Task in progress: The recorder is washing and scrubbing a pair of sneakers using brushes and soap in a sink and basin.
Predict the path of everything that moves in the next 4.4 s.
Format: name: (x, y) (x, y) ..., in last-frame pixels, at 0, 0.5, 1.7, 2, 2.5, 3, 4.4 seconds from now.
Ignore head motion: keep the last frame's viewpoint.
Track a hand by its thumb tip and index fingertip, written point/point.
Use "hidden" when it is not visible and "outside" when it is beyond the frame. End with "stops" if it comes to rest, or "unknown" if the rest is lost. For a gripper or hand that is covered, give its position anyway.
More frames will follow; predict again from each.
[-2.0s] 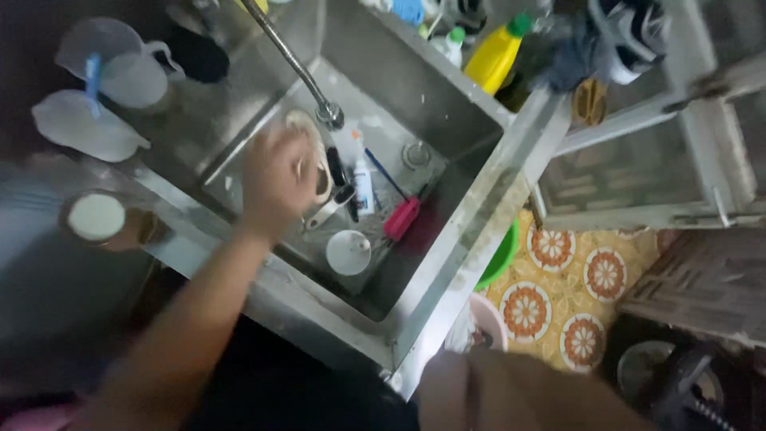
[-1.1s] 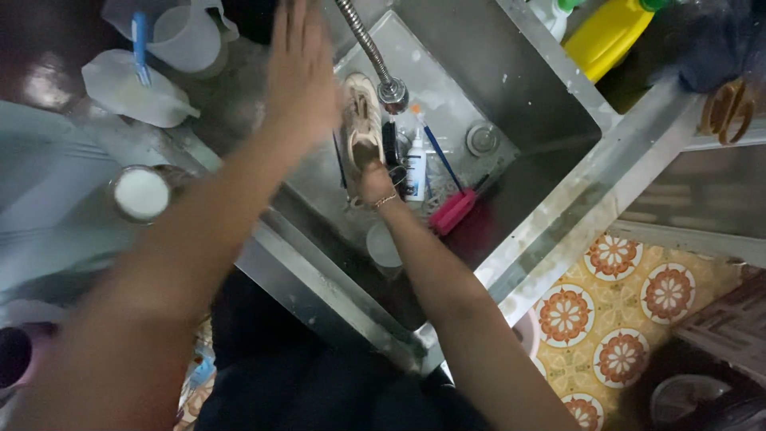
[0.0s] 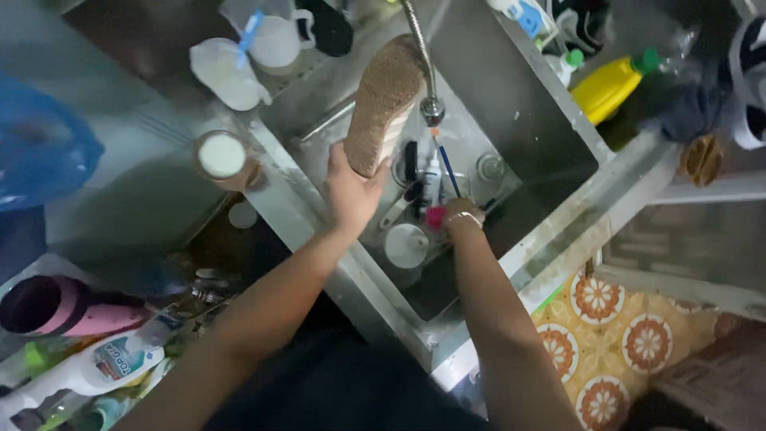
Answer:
beige sneaker with brown sole: (383, 105) (378, 134) (380, 140) (388, 134) (404, 176) (471, 272) (460, 263)
pink scrub brush: (438, 217) (501, 152) (208, 157) (221, 146) (479, 165) (523, 288) (525, 256)
left hand: (387, 161)/(351, 141) (385, 188)/(349, 168) (390, 195)/(367, 172) (388, 196)/(371, 182) (398, 217)/(372, 184) (430, 291)/(429, 246) (425, 287)/(418, 251)
right hand: (448, 212)/(453, 211) (481, 149)/(519, 120) (250, 144)/(253, 124) (274, 99)/(256, 110) (510, 172)/(488, 140) (510, 289)/(532, 276) (488, 257)/(502, 263)

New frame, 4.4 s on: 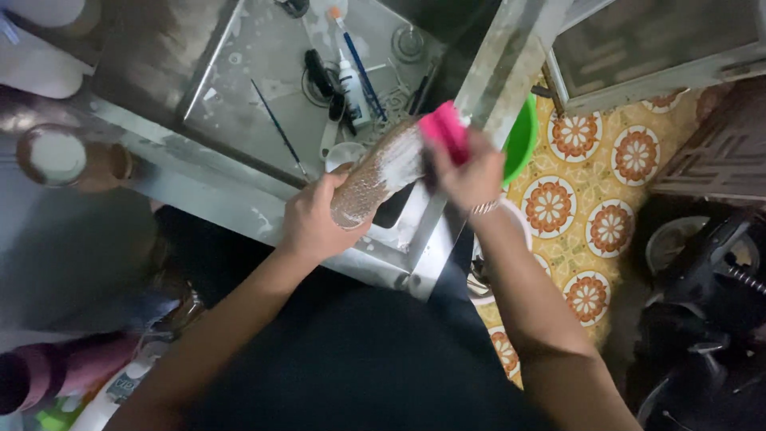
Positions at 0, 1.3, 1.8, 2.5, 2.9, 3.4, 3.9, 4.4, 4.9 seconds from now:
beige sneaker with brown sole: (381, 170) (374, 170) (395, 155) (359, 177) (390, 155) (380, 166) (375, 168) (372, 173) (381, 169)
pink scrub brush: (445, 132) (431, 134) (364, 197) (390, 151) (355, 184) (452, 136) (399, 189) (425, 138) (453, 116)
left hand: (369, 212)/(341, 179) (367, 209)/(338, 175) (362, 210)/(336, 171) (361, 209)/(336, 163) (358, 212)/(332, 165) (364, 213)/(343, 166) stops
right hand: (417, 152)/(435, 151) (399, 163)/(415, 152) (371, 198)/(379, 175) (367, 188)/(373, 163) (354, 205)/(362, 184) (421, 162)/(436, 151) (408, 181)/(425, 164) (411, 158)/(430, 143) (420, 139)/(444, 137)

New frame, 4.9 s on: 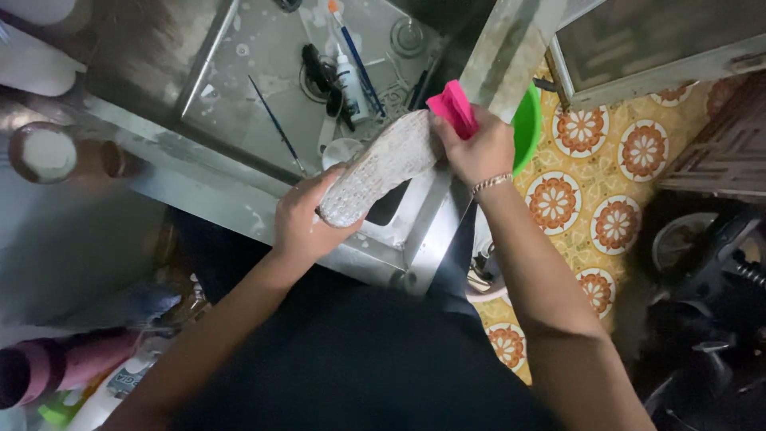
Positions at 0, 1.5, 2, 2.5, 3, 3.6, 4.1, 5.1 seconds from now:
beige sneaker with brown sole: (381, 165) (375, 162) (376, 163) (367, 177) (400, 151) (389, 151) (391, 152) (370, 157)
pink scrub brush: (454, 111) (448, 125) (444, 109) (401, 139) (363, 185) (345, 209) (347, 200) (397, 180)
right hand: (421, 135)/(444, 133) (422, 152)/(443, 140) (414, 136)/(439, 131) (397, 148)/(413, 123) (372, 185)/(376, 156) (357, 207)/(361, 177) (353, 211)/(356, 185) (400, 175)/(417, 161)

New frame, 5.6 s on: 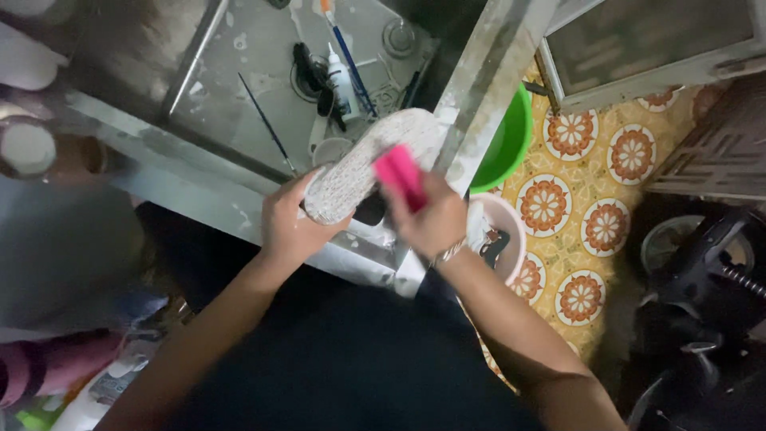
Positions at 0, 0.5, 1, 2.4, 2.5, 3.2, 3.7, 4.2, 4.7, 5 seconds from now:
beige sneaker with brown sole: (369, 160) (359, 161) (368, 163) (363, 166) (355, 176) (366, 160) (363, 162) (379, 152) (365, 160) (372, 155)
pink scrub brush: (400, 177) (421, 127) (448, 123) (420, 117) (386, 158) (446, 117) (411, 169) (357, 208) (387, 161) (475, 125)
right hand: (406, 170)/(428, 164) (403, 150)/(426, 142) (411, 145)/(431, 137) (392, 153)/(405, 132) (389, 164)/(398, 136) (415, 147)/(432, 134) (403, 174)/(422, 162) (368, 209)/(375, 188) (365, 194)/(376, 172) (445, 136)/(471, 115)

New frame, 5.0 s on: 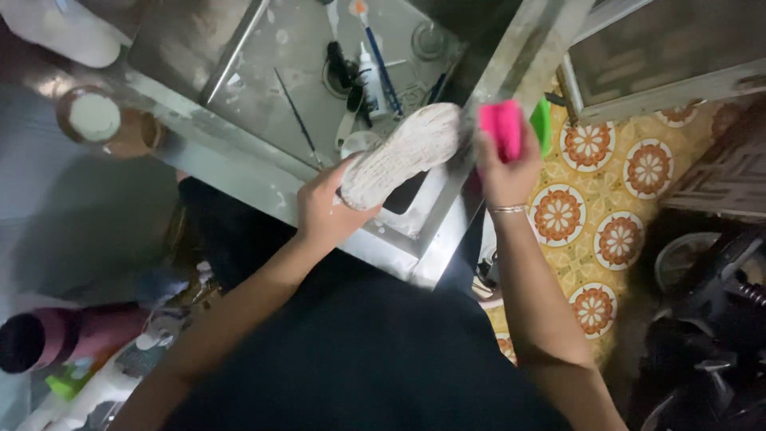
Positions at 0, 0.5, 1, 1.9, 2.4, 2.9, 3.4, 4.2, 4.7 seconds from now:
beige sneaker with brown sole: (401, 153) (416, 151) (414, 167) (407, 179) (414, 180) (404, 172) (389, 163) (380, 160) (391, 168)
pink scrub brush: (502, 129) (491, 122) (481, 125) (437, 181) (478, 152) (467, 151) (429, 165) (412, 173) (432, 155)
left hand: (380, 202)/(360, 156) (381, 237)/(362, 181) (436, 164)/(453, 92) (426, 152)/(429, 121) (416, 126)/(434, 132) (404, 119)/(429, 128) (391, 117)/(401, 122) (386, 112)/(411, 107) (399, 120)/(413, 103)
right hand: (472, 139)/(498, 120) (461, 132)/(470, 106) (438, 168)/(448, 96) (415, 190)/(453, 157) (452, 166)/(483, 150) (432, 174)/(463, 154) (409, 175)/(440, 155) (401, 173)/(428, 150) (411, 162)/(439, 148)

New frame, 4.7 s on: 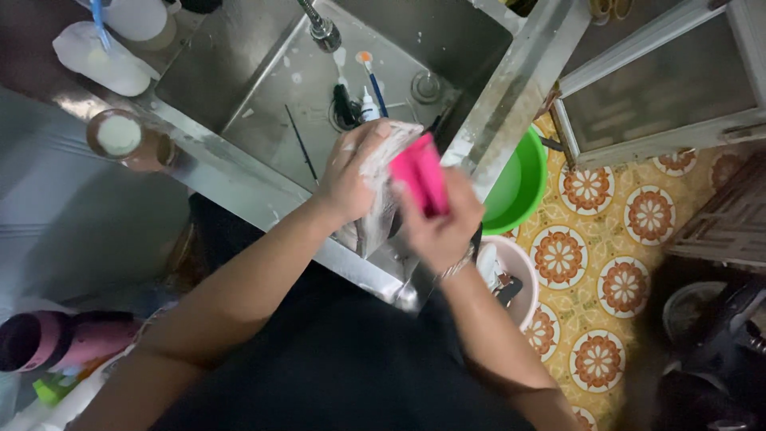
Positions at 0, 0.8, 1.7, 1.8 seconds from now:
pink scrub brush: (419, 176) (436, 166) (413, 206) (425, 177)
right hand: (401, 181)/(425, 170) (405, 181)/(426, 173) (396, 208)/(421, 184) (396, 198)/(421, 174)

